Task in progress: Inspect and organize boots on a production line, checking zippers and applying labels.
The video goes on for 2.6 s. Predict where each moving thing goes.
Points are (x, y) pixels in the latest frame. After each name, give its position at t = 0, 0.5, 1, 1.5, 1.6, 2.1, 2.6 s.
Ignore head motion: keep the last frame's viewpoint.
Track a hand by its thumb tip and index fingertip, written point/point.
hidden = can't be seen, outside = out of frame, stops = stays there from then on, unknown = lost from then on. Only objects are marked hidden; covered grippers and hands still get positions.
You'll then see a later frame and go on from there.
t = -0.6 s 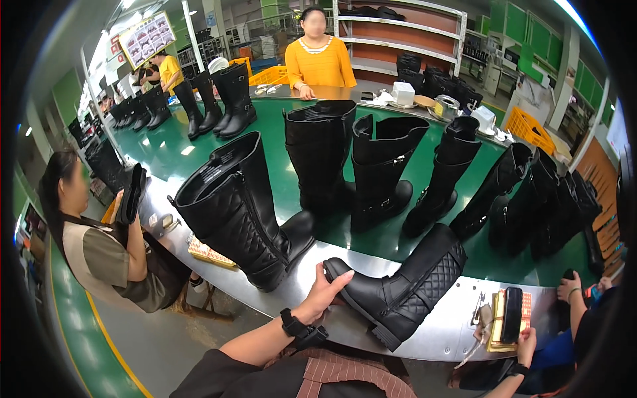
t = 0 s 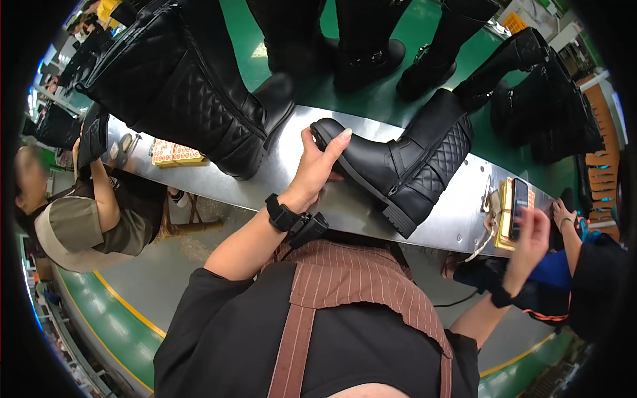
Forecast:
black quilted tall boot: (408, 167) (423, 155) (428, 155) (427, 176) (437, 178) (390, 127) (233, 104)
black quilted tall boot: (194, 95) (194, 95) (194, 95) (194, 95) (194, 95) (194, 95) (151, 96)
small red sticker: hidden (372, 190) (362, 189) (359, 203) (364, 210) hidden hidden
left hand: (347, 132)/(326, 130) (351, 137)/(329, 134) (350, 139)/(331, 134) (340, 158)/(331, 133) (343, 164)/(331, 136) (278, 216)/(231, 139) (224, 135)/(213, 130)
right hand: (528, 214)/(525, 213) (373, 190)/(382, 185) (369, 186)/(381, 178) (478, 203)/(456, 202) (471, 190)/(448, 183) (324, 209)/(326, 195) (356, 186)/(355, 172)

